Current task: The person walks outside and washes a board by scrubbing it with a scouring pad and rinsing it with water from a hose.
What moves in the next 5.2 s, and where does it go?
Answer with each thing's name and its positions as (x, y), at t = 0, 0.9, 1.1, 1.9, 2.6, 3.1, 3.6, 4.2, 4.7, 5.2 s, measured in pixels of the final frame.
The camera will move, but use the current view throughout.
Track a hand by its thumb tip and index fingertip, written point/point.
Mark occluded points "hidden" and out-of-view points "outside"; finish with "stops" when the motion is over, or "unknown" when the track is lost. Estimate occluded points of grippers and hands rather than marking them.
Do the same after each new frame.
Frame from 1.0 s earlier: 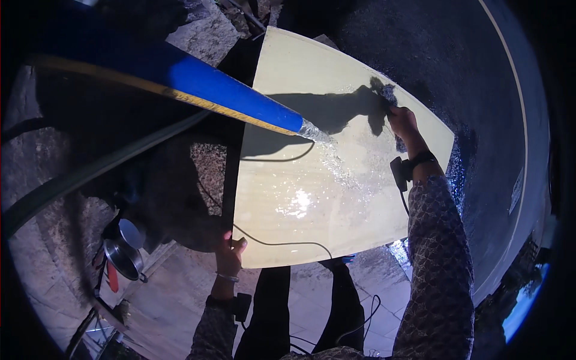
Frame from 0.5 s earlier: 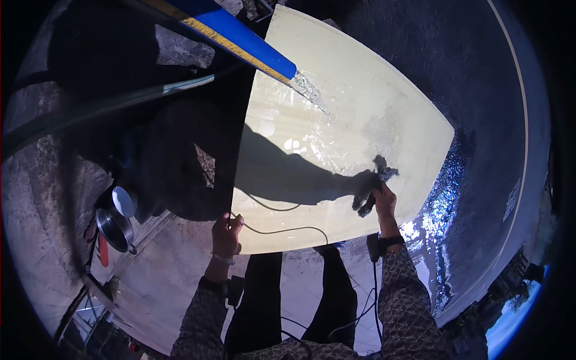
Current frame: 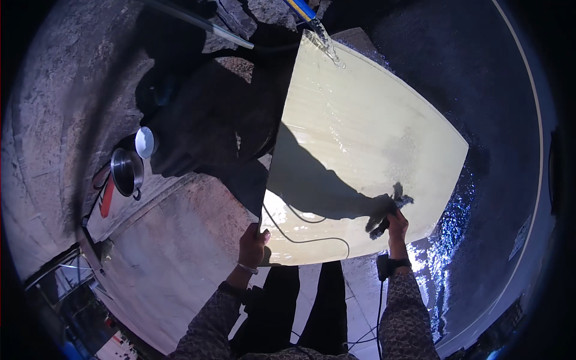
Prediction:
large pale yellow board: (353, 157) (335, 180) (334, 180) (323, 203) (335, 153) (374, 121) (373, 114) (378, 120) (367, 119) (332, 114)
gray steel wool scouring pad: (398, 203) (281, 49) (301, 53) (330, 130) (347, 191) (286, 107) (275, 110) (280, 95) (314, 130) (347, 170)
left hand: (267, 231)/(264, 228) (273, 239)/(271, 237) (275, 239)/(272, 237) (278, 230)/(273, 224) (251, 170)/(253, 168) (263, 67)/(289, 86) (280, 56)/(297, 84) (273, 65)/(289, 88) (257, 77)/(259, 75) (198, 57)/(200, 59)
right hand: (388, 212)/(391, 202) (288, 72)/(283, 58) (303, 72)/(302, 61) unknown

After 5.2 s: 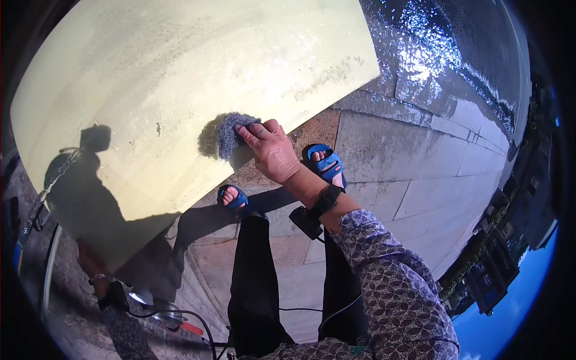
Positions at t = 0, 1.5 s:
large pale yellow board: (189, 90) (181, 105)
gray steel wool scouring pad: (236, 132) (226, 30)
left hand: (78, 236)/(82, 229) (89, 228)/(91, 225)
right hand: (267, 137)/(255, 115) (229, 49)/(220, 33)

